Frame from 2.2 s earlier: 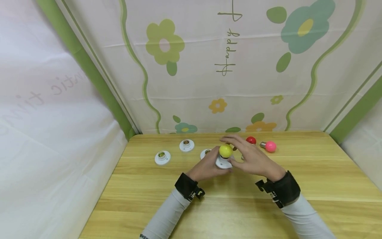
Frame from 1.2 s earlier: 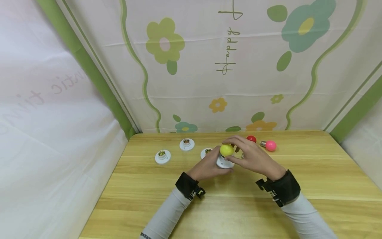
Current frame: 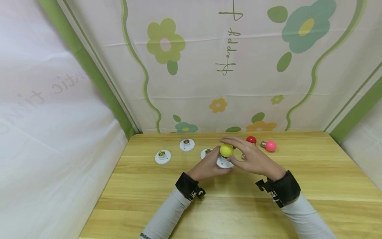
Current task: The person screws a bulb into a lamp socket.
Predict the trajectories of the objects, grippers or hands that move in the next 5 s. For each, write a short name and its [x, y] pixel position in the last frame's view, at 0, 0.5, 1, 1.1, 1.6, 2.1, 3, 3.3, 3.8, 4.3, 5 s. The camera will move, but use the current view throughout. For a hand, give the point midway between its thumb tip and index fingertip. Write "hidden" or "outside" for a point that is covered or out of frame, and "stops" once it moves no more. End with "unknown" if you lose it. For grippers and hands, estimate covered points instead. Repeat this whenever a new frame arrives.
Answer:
yellow light bulb: [227, 151] [226, 151] [227, 152] [227, 152] [228, 152] [228, 151] [239, 157] [243, 160] [243, 163] stops
white lamp socket: [225, 163] [225, 163] [226, 164] [226, 164] [227, 164] [225, 162] [237, 166] [241, 169] stops
left hand: [233, 159] [233, 159] [234, 161] [235, 161] [235, 162] [233, 161] [227, 161] [225, 162] unknown
right hand: [226, 151] [225, 153] [226, 154] [226, 154] [226, 154] [226, 153] [237, 160] [241, 162] [242, 165] [241, 165] [247, 159]

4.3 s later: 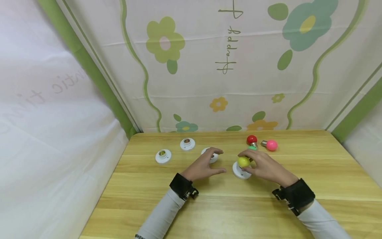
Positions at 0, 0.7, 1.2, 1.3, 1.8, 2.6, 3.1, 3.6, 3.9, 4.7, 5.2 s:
green light bulb: [252, 149] [252, 149] [252, 149] [252, 149] [251, 153] [254, 154] [253, 155] [251, 153] [251, 151] [245, 146] [242, 147]
left hand: [224, 162] [220, 157] [213, 154] [213, 153] [213, 154] [212, 156] [212, 158] [213, 158] [214, 159] [218, 157] [221, 157]
right hand: [242, 165] [248, 158] [250, 152] [251, 152] [251, 153] [253, 155] [253, 156] [252, 153] [251, 152] [244, 147] [241, 147]

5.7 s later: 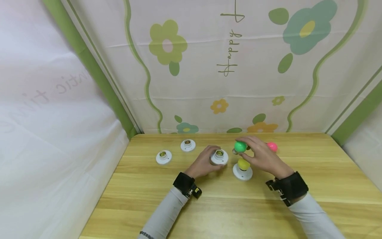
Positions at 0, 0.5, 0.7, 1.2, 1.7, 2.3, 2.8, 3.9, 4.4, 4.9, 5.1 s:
green light bulb: [240, 147] [236, 148] [235, 149] [229, 149] [227, 151] [227, 152] stops
white lamp socket: [219, 157] [220, 158] [221, 159] [224, 161] stops
left hand: [223, 159] [224, 160] [225, 160] [227, 162] [229, 161] stops
right hand: [239, 148] [235, 150] [233, 150] [228, 151] [226, 153] [227, 154] stops

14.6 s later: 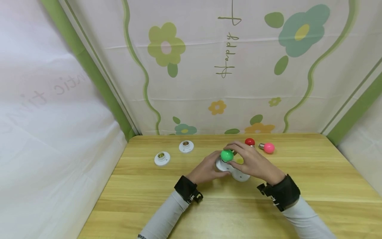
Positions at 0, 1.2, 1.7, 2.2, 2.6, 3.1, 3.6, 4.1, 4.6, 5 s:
green light bulb: [227, 156] [223, 159] [221, 163] stops
white lamp socket: [223, 165] [225, 169] [223, 172] stops
left hand: [231, 165] [226, 161] [224, 164] [223, 166] [224, 165] [222, 160] [211, 152] [198, 147] [191, 144] [189, 144]
right hand: [227, 159] [228, 160] [230, 158] [230, 160] [230, 161] [233, 159] [242, 154] [255, 151] [264, 147] [267, 146]

